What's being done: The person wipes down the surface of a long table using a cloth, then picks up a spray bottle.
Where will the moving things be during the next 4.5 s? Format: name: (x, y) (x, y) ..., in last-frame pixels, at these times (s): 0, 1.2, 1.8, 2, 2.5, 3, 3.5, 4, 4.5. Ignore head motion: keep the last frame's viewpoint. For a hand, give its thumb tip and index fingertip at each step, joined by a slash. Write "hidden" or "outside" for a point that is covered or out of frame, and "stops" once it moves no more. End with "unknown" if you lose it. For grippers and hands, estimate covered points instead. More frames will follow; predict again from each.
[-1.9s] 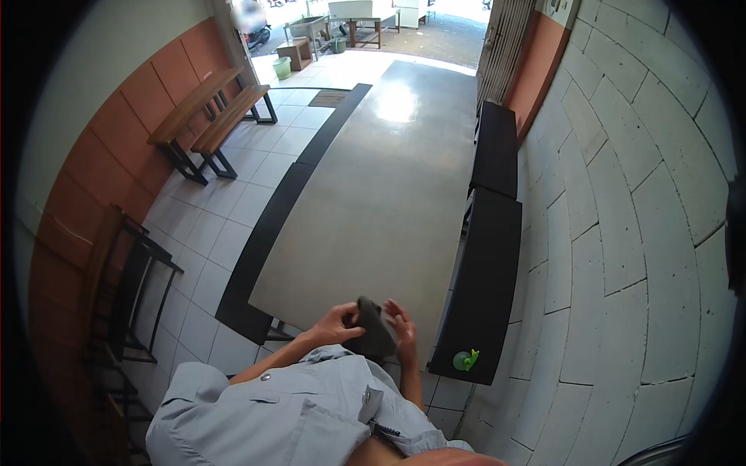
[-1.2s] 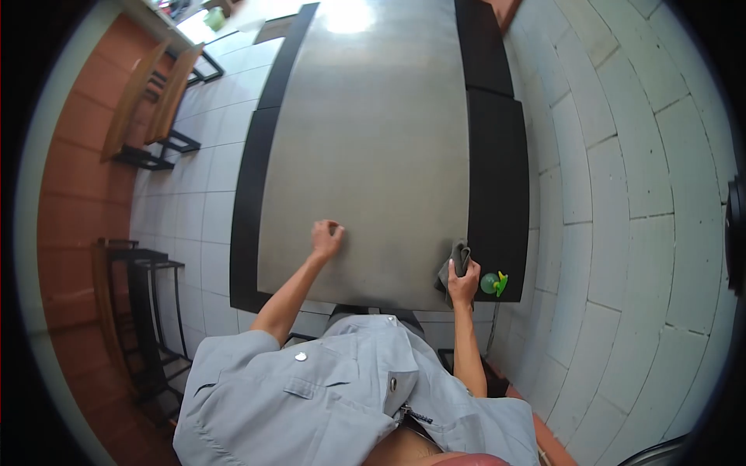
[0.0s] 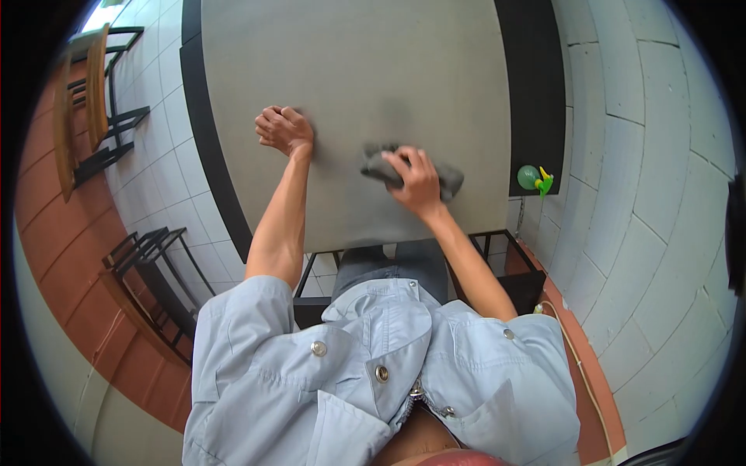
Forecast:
dark gray cloth: (410, 175) outside outside outside outside outside outside outside (212, 5)
left hand: (284, 113)/(280, 114) (254, 79)/(248, 89) (255, 81)/(250, 89) (253, 84)/(246, 91) (257, 84)/(250, 90) (259, 86)/(250, 92) (257, 85)/(250, 90) stops
right hand: (395, 181)/(386, 156) outside outside outside outside outside outside outside (207, 17)/(192, 11)

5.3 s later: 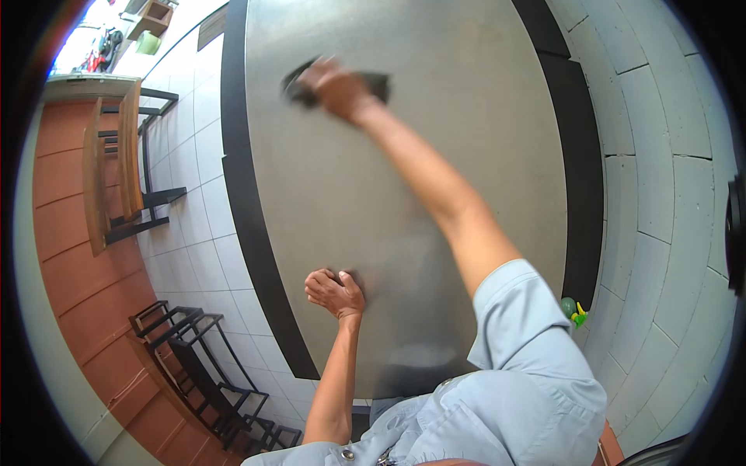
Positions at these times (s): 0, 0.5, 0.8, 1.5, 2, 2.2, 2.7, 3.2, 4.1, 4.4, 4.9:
dark gray cloth: (335, 86) (442, 188) (354, 112) (413, 195) (493, 55) (532, 124) (357, 129) (514, 48) (504, 158) (366, 80) (452, 204)
right hand: (318, 89)/(304, 79) (423, 199)/(420, 174) (337, 112)/(320, 103) (401, 201)/(375, 190) (481, 44)/(467, 23) (523, 116)/(514, 87) (329, 141)/(314, 139) (503, 35)/(488, 16) (499, 147)/(501, 120) (344, 71)/(344, 56) (452, 204)/(422, 206)

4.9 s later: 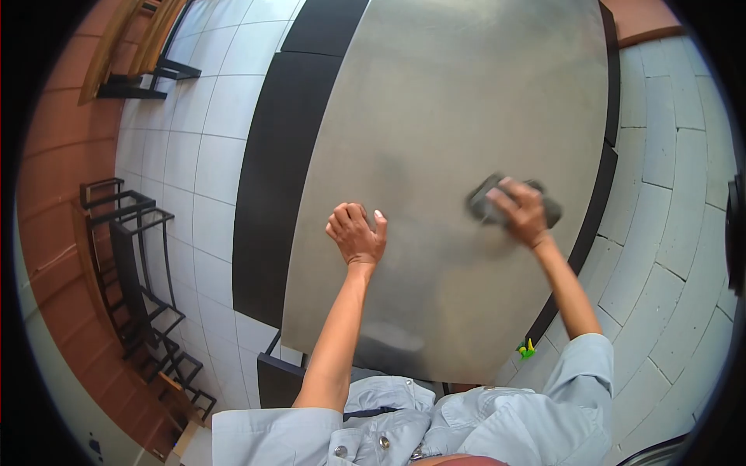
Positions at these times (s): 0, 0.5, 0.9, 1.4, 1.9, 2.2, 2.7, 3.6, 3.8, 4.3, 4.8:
dark gray cloth: (514, 204) (384, 87) (460, 185) (485, 57) (403, 164) (484, 73) (340, 119) (371, 168) (470, 212) (502, 277) (491, 153)
right hand: (510, 205)/(492, 193) (365, 91)/(356, 68) (451, 191)/(434, 174) (471, 42)/(480, 24) (408, 178)/(373, 165) (478, 67)/(462, 40) (340, 133)/(305, 130) (355, 180)/(334, 166) (462, 212)/(445, 196) (497, 277)/(508, 259) (478, 145)/(489, 124)

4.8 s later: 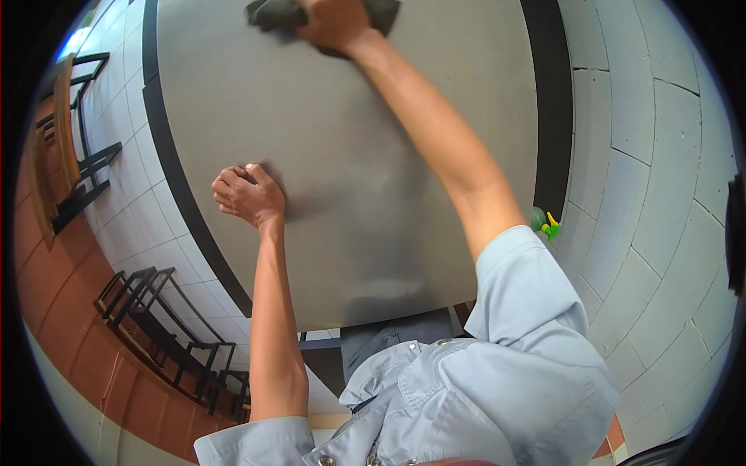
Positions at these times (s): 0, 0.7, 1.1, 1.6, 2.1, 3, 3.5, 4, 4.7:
dark gray cloth: (323, 16) (376, 128) outside (384, 104) outside outside outside (529, 60) (490, 277)
left hand: (251, 165)/(244, 173) (239, 167)/(233, 176) (239, 166)/(233, 175) (241, 165)/(234, 174) (254, 163)/(246, 173) (252, 163)/(245, 173) (252, 163)/(245, 173) (252, 167)/(244, 176) (239, 278)/(224, 277)
right hand: (299, 20)/outside (357, 131)/(352, 95) outside (361, 111)/(350, 75) outside (326, 12)/outside outside (514, 55)/(530, 24) (477, 278)/(508, 256)

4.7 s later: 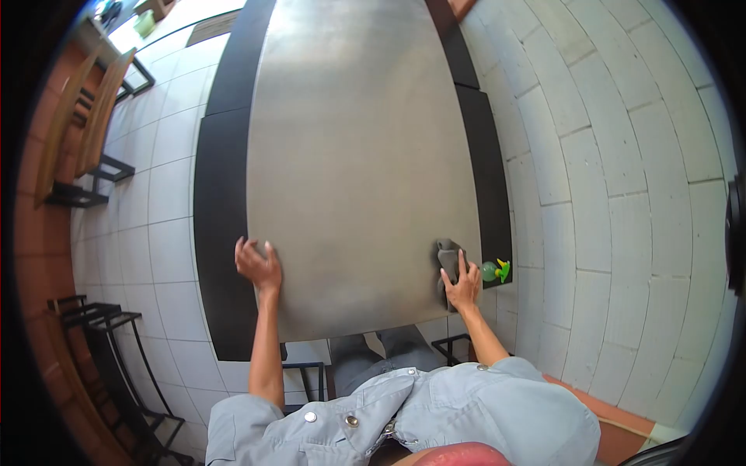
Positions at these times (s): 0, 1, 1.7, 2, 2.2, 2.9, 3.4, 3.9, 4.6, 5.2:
dark gray cloth: (452, 270) (384, 208) (330, 150) (341, 248) (367, 195) (313, 197) (254, 215) (332, 155) (329, 167) (277, 230)
left hand: (266, 244)/(252, 242) (250, 279)/(252, 280) (245, 280)/(248, 283) (245, 281)/(248, 284) stops
right hand: (443, 274)/(462, 251) (378, 215)/(371, 186) (325, 150)/(323, 127) (351, 253)/(318, 247) (374, 191)/(348, 181) (323, 197)/(289, 199) (259, 226)/(231, 214) (328, 158)/(330, 131) (331, 169)/(317, 144) (286, 232)/(256, 237)

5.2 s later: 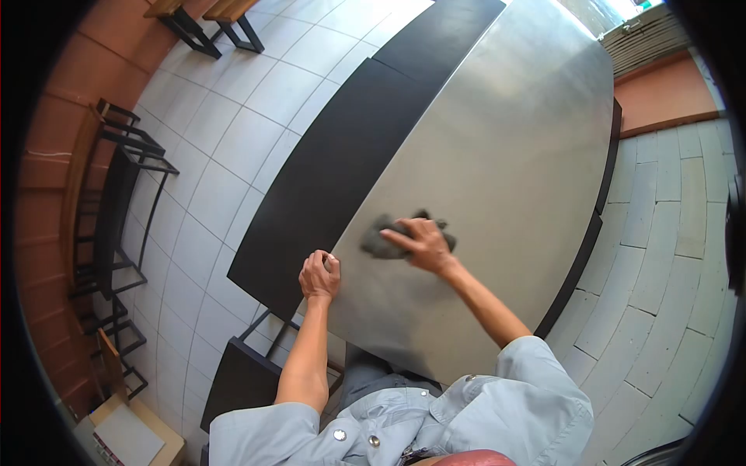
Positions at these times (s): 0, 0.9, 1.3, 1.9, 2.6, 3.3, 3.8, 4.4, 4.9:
dark gray cloth: (407, 239) (467, 239) (510, 332) (448, 291) (509, 306) (487, 347) (419, 299) (533, 306) (456, 320)
right hand: (411, 245)/(385, 232) (469, 248)/(454, 231) (502, 341)/(519, 325) (438, 306)/(439, 279) (502, 304)/(522, 288) (483, 351)/(493, 338) (406, 303)/(408, 288) (532, 301)/(546, 298) (445, 328)/(447, 314)

